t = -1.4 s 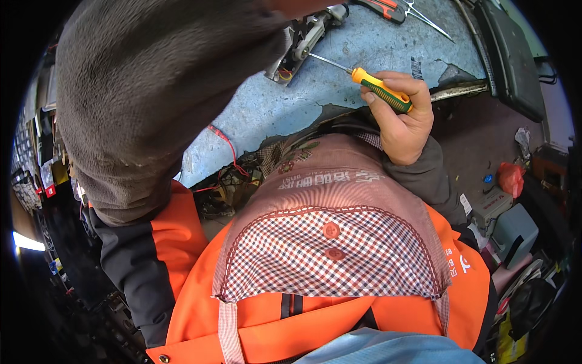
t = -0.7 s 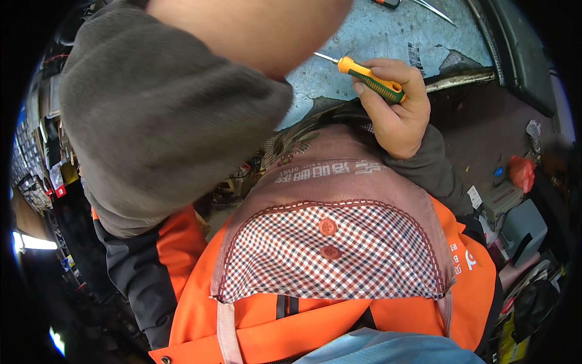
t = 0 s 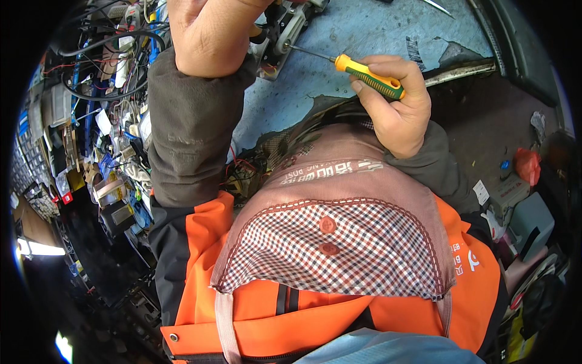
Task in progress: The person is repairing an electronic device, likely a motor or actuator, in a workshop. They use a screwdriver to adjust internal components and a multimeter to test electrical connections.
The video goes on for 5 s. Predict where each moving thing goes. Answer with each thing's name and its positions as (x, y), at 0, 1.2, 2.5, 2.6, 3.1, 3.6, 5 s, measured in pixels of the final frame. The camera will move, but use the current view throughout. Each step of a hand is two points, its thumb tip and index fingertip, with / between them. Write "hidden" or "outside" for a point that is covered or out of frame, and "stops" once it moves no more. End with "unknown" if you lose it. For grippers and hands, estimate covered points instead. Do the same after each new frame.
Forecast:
yellow and green screwdriver: (349, 66) (344, 50) (354, 43) (358, 40) (376, 43) (359, 57) (362, 53)
yellow-handled pliers: (258, 33) outside outside outside outside (273, 7) outside
right hand: (357, 85)/(368, 69) (347, 65)/(333, 51) (359, 57)/(350, 34) (363, 53)/(355, 36) (379, 56)/(370, 35) (359, 68)/(349, 47) (364, 47)/(338, 47)

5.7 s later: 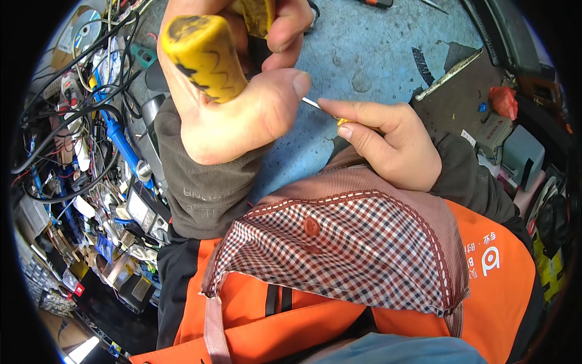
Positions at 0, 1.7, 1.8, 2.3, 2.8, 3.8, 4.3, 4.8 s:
yellow and green screwdriver: (342, 122) (386, 19) outside hidden hidden hidden hidden hidden
yellow-handled pliers: (229, 45) (254, 148) stops
opened gray massage gun: hidden (236, 58) (236, 58) (76, 82) (54, 171) (54, 169) (51, 170) (51, 172)
left hand: (311, 93)/outside (204, 154)/(183, 94) (190, 129)/(201, 58) (128, 104)/(69, 74) (107, 177)/(57, 151) (109, 178)/(51, 144) (108, 174)/(52, 136) (105, 182)/(54, 134)
right hand: (344, 126)/(321, 102) (384, 31)/outside (348, 56)/(326, 11) (188, 57)/(160, 6) (71, 256)/(41, 213) (76, 247)/(29, 210) unknown

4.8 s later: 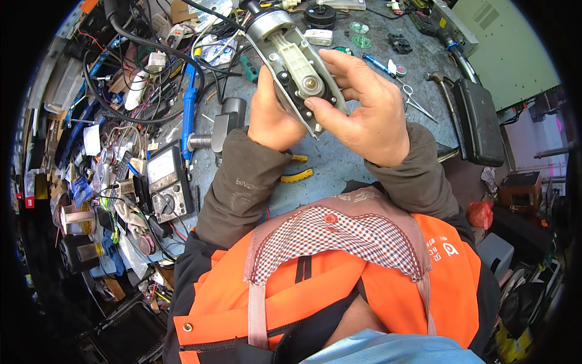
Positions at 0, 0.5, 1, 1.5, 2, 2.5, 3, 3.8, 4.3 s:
opened gray massage gun: (294, 67) (289, 66) (290, 66) (292, 67) (292, 66) (287, 72) (283, 76) (278, 80) (278, 82)
left hand: (328, 100)/(300, 60) (324, 103)/(296, 58) (324, 103)/(296, 59) (323, 100)/(299, 61) (323, 99)/(298, 60) (317, 109)/(291, 69) (312, 114)/(284, 71) (302, 126)/(273, 75) (300, 124)/(274, 78)
right hand: (312, 104)/(321, 57) (317, 94)/(317, 59) (317, 100)/(316, 67) (309, 104)/(313, 69) (307, 105)/(312, 70) (300, 110)/(303, 75) (294, 117)/(297, 81) (284, 125)/(286, 90) (285, 127)/(287, 90)

